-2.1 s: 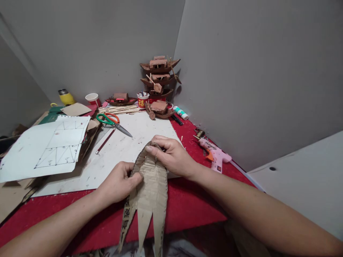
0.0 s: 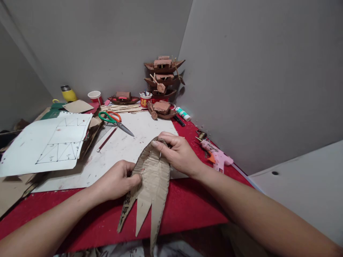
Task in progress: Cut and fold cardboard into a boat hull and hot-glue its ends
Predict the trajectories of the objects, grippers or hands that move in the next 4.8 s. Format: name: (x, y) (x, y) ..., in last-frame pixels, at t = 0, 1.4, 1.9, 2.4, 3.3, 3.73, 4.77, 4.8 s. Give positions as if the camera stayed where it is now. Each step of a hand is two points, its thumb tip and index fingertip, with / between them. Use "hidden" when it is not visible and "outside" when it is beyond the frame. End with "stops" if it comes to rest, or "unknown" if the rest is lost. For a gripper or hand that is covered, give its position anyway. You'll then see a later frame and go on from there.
brown cardboard boat hull cutout: (150, 181) (146, 178) (145, 189) (145, 194) (146, 183) (146, 190) (142, 186) (141, 186)
left hand: (140, 179)/(137, 185) (139, 170)/(140, 171) (135, 176)/(138, 179) (133, 184)/(131, 187) (133, 172)/(134, 177) (133, 176)/(131, 182) (130, 174)/(132, 179) (129, 172)/(132, 178)
right hand: (153, 142)/(159, 153) (154, 138)/(156, 145) (149, 167)/(144, 157) (151, 177)/(152, 174) (147, 168)/(153, 172) (154, 175)/(151, 178) (152, 174)/(154, 179) (152, 173)/(154, 178)

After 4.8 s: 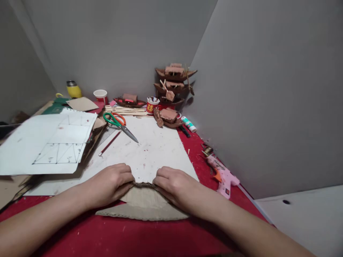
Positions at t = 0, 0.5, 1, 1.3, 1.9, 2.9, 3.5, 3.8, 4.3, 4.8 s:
brown cardboard boat hull cutout: (145, 199) (151, 163) (145, 182) (152, 200) (148, 200) (151, 210) (161, 211) (160, 209) (156, 200) (144, 190)
left hand: (133, 183)/(135, 189) (124, 151)/(128, 150) (147, 161)/(153, 155) (161, 176)/(159, 161) (138, 160)/(146, 156) (154, 169)/(166, 175) (155, 173)/(183, 212) (155, 176)/(175, 217) (159, 186)/(155, 195) (144, 178)/(139, 182)
right hand: (157, 186)/(159, 192) (165, 161)/(165, 166) (156, 174)/(163, 184) (159, 168)/(161, 171) (161, 163)/(155, 158) (161, 173)/(154, 172) (173, 153)/(167, 164) (177, 150)/(170, 161) (168, 151)/(167, 158) (149, 175)/(148, 173)

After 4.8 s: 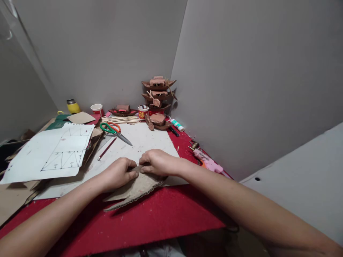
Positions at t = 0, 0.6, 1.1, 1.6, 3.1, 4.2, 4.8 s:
brown cardboard boat hull cutout: (139, 185) (137, 185) (140, 190) (135, 189) (133, 201) (149, 184) (149, 190)
left hand: (138, 174)/(134, 178) (135, 174)/(136, 178) (132, 177)/(133, 182) (129, 179)/(127, 185) (130, 191)/(136, 180) (135, 154)/(143, 153) (138, 157)/(144, 152)
right hand: (142, 172)/(142, 171) (141, 173)/(142, 173) (142, 174)/(145, 176) (139, 176)/(140, 177) (136, 179)/(138, 180) (145, 154)/(143, 151) (144, 157)/(141, 156)

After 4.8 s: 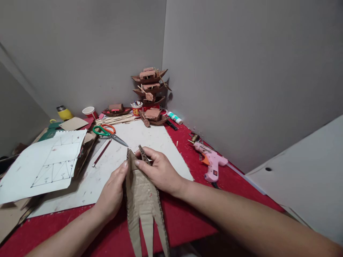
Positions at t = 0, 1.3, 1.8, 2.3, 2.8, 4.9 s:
brown cardboard boat hull cutout: (144, 198) (140, 200) (139, 207) (139, 209) (139, 210) (157, 237)
left hand: (128, 162)/(137, 155) (129, 168)/(135, 154) (130, 168)/(136, 155) (130, 166)/(138, 155) (129, 168)/(136, 158) outside/(164, 203)
right hand: (136, 161)/(133, 160) (139, 160)/(132, 162) (135, 163)/(139, 176) (136, 161)/(142, 174) (135, 161)/(139, 173) (183, 229)/(162, 209)

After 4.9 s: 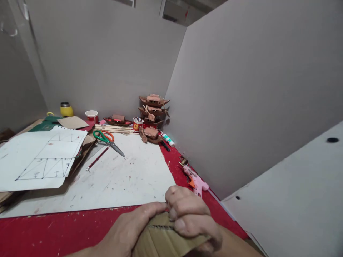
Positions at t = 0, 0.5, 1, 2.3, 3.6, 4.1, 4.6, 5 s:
brown cardboard boat hull cutout: (161, 240) (135, 215) (129, 202) (130, 203) (131, 206) (130, 208) (130, 207) (126, 201)
pink hot glue gun: (196, 179) (196, 179) (196, 176) (195, 167) (184, 165) (186, 166) (183, 167) (181, 171)
left hand: outside/(168, 209) (143, 184)/(144, 178) (133, 176)/(130, 168) (138, 184)/(136, 175) (140, 184)/(138, 175) (136, 183)/(136, 176) (130, 184)/(128, 169) (129, 176)/(132, 164)
right hand: (185, 232)/(161, 218) (142, 163)/(143, 174) (191, 175)/(195, 174) (193, 178)/(188, 178) (188, 191)/(182, 175) (183, 179)/(185, 171) (187, 179)/(189, 171) (167, 179)/(163, 172)

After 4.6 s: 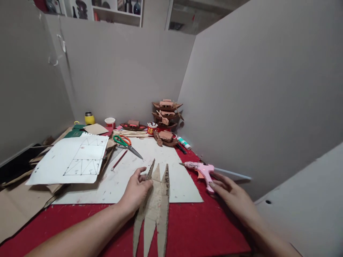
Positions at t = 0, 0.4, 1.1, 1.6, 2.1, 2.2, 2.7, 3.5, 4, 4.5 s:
brown cardboard boat hull cutout: (154, 203) (151, 196) (155, 201) (154, 203) (153, 207) (153, 208) (153, 208) (148, 204) (121, 200) (148, 203)
left hand: (153, 182)/(149, 169) (152, 175)/(152, 164) (160, 175)/(161, 170) (158, 180)/(162, 176) (156, 180)/(160, 183) (157, 181)/(160, 184) (154, 177)/(156, 174) (148, 175)/(151, 170) (144, 165)/(151, 171) (147, 166)/(149, 167)
right hand: (208, 180)/(209, 173) (189, 178)/(183, 172) (158, 174)/(157, 174) (158, 182)/(154, 181) (157, 183)/(154, 182) (157, 183)/(154, 182) (156, 179)/(151, 178) (158, 180)/(152, 173) (160, 177)/(154, 174) (155, 185)/(154, 187)

